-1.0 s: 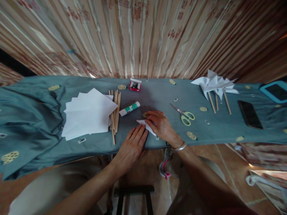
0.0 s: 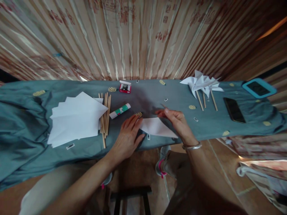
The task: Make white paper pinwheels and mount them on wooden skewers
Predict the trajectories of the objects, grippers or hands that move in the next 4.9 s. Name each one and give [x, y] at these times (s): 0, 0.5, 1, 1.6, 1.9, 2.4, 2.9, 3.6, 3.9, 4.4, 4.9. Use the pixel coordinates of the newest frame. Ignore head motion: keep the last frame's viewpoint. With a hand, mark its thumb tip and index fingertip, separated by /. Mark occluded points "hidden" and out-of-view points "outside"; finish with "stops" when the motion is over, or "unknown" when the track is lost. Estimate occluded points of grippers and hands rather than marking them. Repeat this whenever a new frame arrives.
white square paper sheet: [156, 127] [155, 131] [151, 122] [145, 134] [148, 129] [146, 127] [143, 127] [142, 124] stops
left hand: [144, 134]/[144, 120] [146, 132]/[146, 116] [136, 124]/[141, 126] [131, 129]/[137, 130] [134, 136]/[143, 132] [134, 140]/[138, 137] [132, 137]/[132, 125] [149, 152]/[150, 134] [147, 151]/[148, 133] stops
right hand: [164, 110]/[158, 118] [158, 122]/[156, 115] [164, 120]/[157, 115] [163, 136]/[156, 134] [160, 138]/[155, 137] [159, 134]/[154, 135] [152, 125]/[150, 126] [151, 121]/[150, 125] [151, 121]/[151, 125] [151, 120]/[151, 123] [152, 120]/[154, 124]

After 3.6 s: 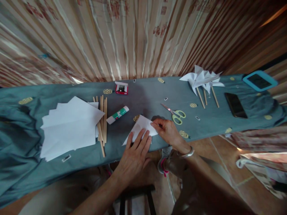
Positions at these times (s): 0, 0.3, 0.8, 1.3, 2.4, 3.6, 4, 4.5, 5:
left hand: [151, 157]/[151, 138] [149, 156]/[149, 137] [149, 154]/[149, 136] [149, 154]/[149, 135] [148, 151]/[147, 135] [146, 153]/[149, 136] [122, 161]/[126, 145] [135, 157]/[141, 141] [137, 156]/[140, 140]
right hand: [152, 124]/[151, 127] [152, 123]/[151, 127] [151, 123]/[152, 126] [153, 122]/[154, 126] [153, 146]/[146, 137] [156, 145]/[150, 135] [156, 143]/[152, 138] [147, 145]/[141, 137] [143, 126]/[137, 118]

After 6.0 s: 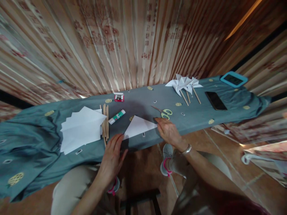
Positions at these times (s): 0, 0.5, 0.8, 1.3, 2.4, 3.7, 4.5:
white square paper sheet: [139, 127] [139, 126] [137, 125] [140, 121] [136, 121] [118, 104] [124, 106]
green-handled scissors: [162, 112] [162, 112] [162, 112] [162, 112] [162, 112] [148, 125] [147, 126]
left hand: [126, 147]/[126, 135] [134, 136]/[129, 120] [132, 133]/[126, 116] [132, 133]/[136, 128] [129, 126]/[127, 114] [115, 111]/[106, 99] [121, 113]/[113, 100]
right hand: [158, 124]/[154, 119] [145, 125]/[143, 120] [146, 122]/[146, 123] [149, 129]/[144, 128] [150, 130]/[150, 124] [148, 128]/[143, 128] [148, 129]/[143, 129]

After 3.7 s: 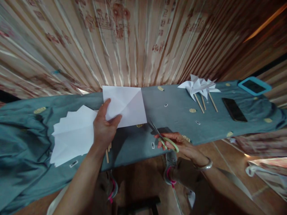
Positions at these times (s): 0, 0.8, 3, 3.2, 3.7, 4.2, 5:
white square paper sheet: [125, 106] [132, 110] hidden hidden [132, 109] [132, 109] [134, 112]
left hand: [121, 115]/[110, 99] [127, 118]/[120, 102] unknown
right hand: [164, 143]/[154, 139] [164, 144]/[153, 140] [162, 149]/[153, 140] [162, 149]/[153, 140] stops

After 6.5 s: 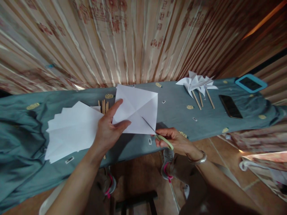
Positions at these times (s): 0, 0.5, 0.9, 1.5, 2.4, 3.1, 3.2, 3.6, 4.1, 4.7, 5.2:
white square paper sheet: [136, 110] [136, 110] [138, 111] [138, 112] [139, 113] [139, 113] [139, 113] [133, 109] [155, 134] [147, 109] [133, 110]
green-handled scissors: [157, 134] [157, 134] [157, 134] [157, 134] [156, 134] [157, 134] [157, 134] [172, 132] [175, 113] [171, 105] [157, 107]
left hand: [130, 120]/[121, 101] [131, 121]/[122, 101] [132, 122]/[124, 102] [133, 122]/[124, 102] [133, 123]/[125, 103] [133, 124]/[125, 103] [133, 123]/[125, 103] [128, 118]/[116, 100] [145, 140]/[144, 114] [145, 124]/[143, 113] [146, 121]/[139, 112]
right hand: [159, 146]/[156, 144] [160, 147]/[156, 144] [160, 146]/[157, 144] [160, 146]/[157, 144] [158, 146]/[155, 143] [158, 143]/[155, 143] [159, 146]/[155, 144] [179, 142]/[165, 136] [171, 125]/[167, 115] [159, 113]/[162, 107] [147, 114]/[151, 107]

